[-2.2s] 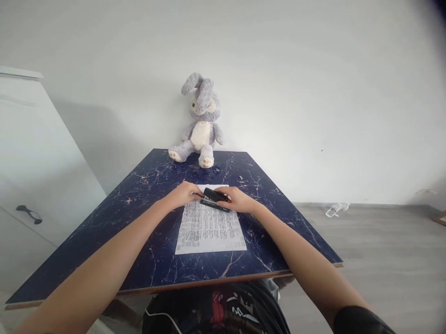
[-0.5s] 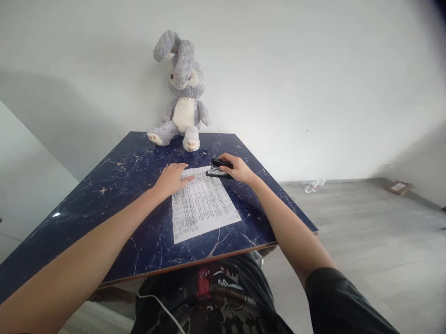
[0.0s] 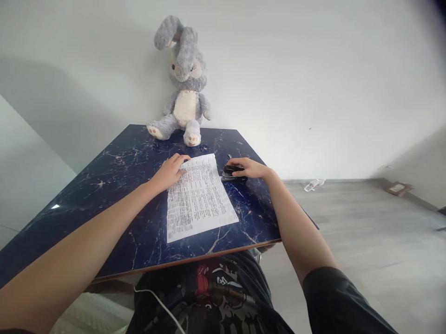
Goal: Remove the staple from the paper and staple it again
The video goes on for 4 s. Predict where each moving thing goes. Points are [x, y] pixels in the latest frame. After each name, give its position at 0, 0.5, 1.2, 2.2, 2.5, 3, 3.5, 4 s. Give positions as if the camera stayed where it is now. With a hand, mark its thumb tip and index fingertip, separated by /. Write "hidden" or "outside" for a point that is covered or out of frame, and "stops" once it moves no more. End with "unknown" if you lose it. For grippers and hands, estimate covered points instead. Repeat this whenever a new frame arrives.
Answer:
right hand: [233, 174]/[227, 170] [232, 179]/[225, 174] [224, 178]/[223, 175] stops

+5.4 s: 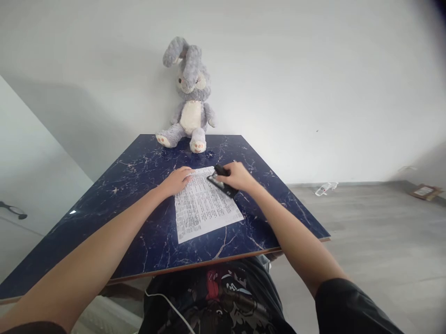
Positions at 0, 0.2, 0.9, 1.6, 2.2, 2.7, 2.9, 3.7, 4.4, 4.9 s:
black stapler with orange button: [223, 181] [209, 191] [251, 189] [175, 194] [210, 201] [217, 197] [217, 194] [214, 194] [207, 178] [210, 185]
printed white paper sheets: [205, 204] [205, 205] [243, 196] [162, 205] [202, 210] [206, 208] stops
left hand: [191, 177]/[196, 174] [186, 170]/[191, 167] [182, 168]/[187, 167] [139, 159]/[146, 150] [175, 167]/[181, 160] [199, 182]/[204, 178] [198, 182]/[203, 177] [189, 165]/[193, 169] [194, 167]/[198, 172] [188, 158]/[188, 159]
right hand: [218, 179]/[223, 180] [203, 189]/[212, 189] [245, 165]/[244, 160] [162, 169]/[169, 162] [194, 174]/[196, 166] [209, 195]/[214, 189] [219, 200]/[214, 193] [229, 203]/[217, 197] [215, 178]/[200, 176] [210, 192]/[208, 185]

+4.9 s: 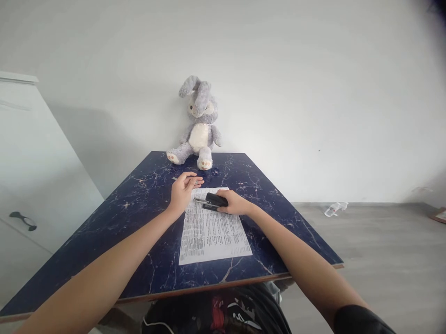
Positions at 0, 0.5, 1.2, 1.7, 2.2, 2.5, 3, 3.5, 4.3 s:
left hand: [198, 176]/[197, 176] [215, 191]/[214, 184] [175, 188]/[181, 182] [180, 184]/[182, 184] [199, 185]/[199, 190] [204, 195]/[205, 196] [207, 203]/[207, 203] [206, 203]/[207, 203] [196, 203]/[199, 199]
right hand: [216, 209]/[215, 202] [214, 192]/[211, 192] [246, 183]/[248, 181] [232, 185]/[232, 181] [230, 190]/[228, 184] [232, 190]/[228, 185] [233, 191]/[228, 187] [233, 191]/[228, 188] [217, 199]/[214, 194]

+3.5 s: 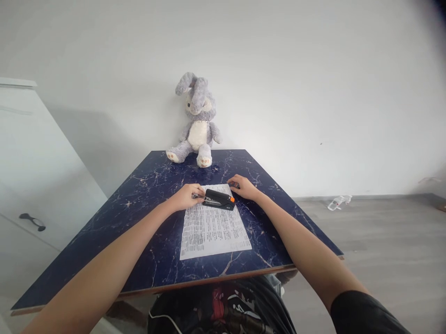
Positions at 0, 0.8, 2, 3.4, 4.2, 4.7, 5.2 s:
black stapler with orange button: [219, 199] [218, 199] [224, 191] [237, 195] stops
left hand: [206, 200]/[207, 200] [196, 200]/[199, 196] [201, 192]/[200, 190] [218, 214]/[228, 206] [214, 213]/[226, 209] [213, 210]/[226, 207] [214, 209]/[227, 206]
right hand: [233, 187]/[227, 184] [216, 195]/[213, 191] [224, 191]/[221, 185] [230, 196]/[228, 193] [228, 199]/[226, 195] stops

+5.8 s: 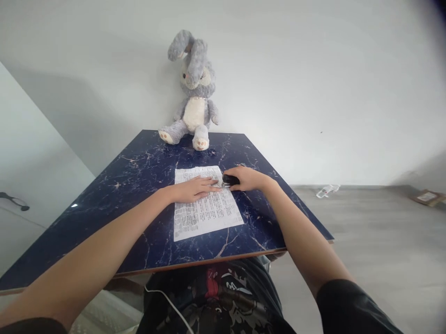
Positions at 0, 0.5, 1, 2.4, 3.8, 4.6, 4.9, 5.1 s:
black stapler with orange button: [231, 181] [216, 178] [238, 190] [182, 194] [210, 191] [216, 186] stops
printed white paper sheets: [204, 203] [204, 203] [238, 205] [183, 209] [208, 204] stops
left hand: [209, 194]/[223, 190] [186, 158]/[188, 160] [186, 163]/[188, 163] unknown
right hand: [229, 189]/[225, 184] [212, 179]/[217, 177] [232, 191]/[236, 187] [184, 171]/[188, 162] [205, 190]/[215, 187] [227, 192]/[212, 178] [226, 193]/[212, 179] [222, 198]/[210, 183]

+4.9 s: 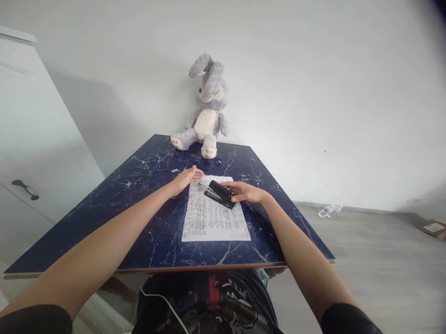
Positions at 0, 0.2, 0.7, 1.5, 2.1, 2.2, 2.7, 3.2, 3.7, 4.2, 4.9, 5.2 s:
black stapler with orange button: [221, 194] [221, 194] [219, 183] stops
small silver staple strip: [175, 171] [175, 171] [175, 171] [175, 171] [175, 171] [175, 171] [181, 171] [188, 170] [195, 170] [202, 180] hidden hidden
left hand: [199, 164]/[203, 175] [200, 165]/[204, 175] [201, 167]/[206, 174] [197, 161]/[194, 162] [218, 183]/[214, 179] [218, 183]/[214, 178] [184, 168]/[186, 166] [177, 177]/[181, 175] [200, 172]/[199, 169] [204, 183]/[207, 183] [205, 185]/[208, 185] [203, 185]/[204, 184]
right hand: [231, 201]/[217, 187] [226, 206]/[216, 190] [230, 188]/[215, 181] [220, 189]/[221, 187] [217, 186]/[215, 184] [219, 184]/[216, 183] [239, 183]/[236, 184] [248, 180]/[245, 177] [229, 178]/[225, 178] [219, 191]/[217, 182] [220, 191]/[217, 183] [223, 190]/[220, 183]

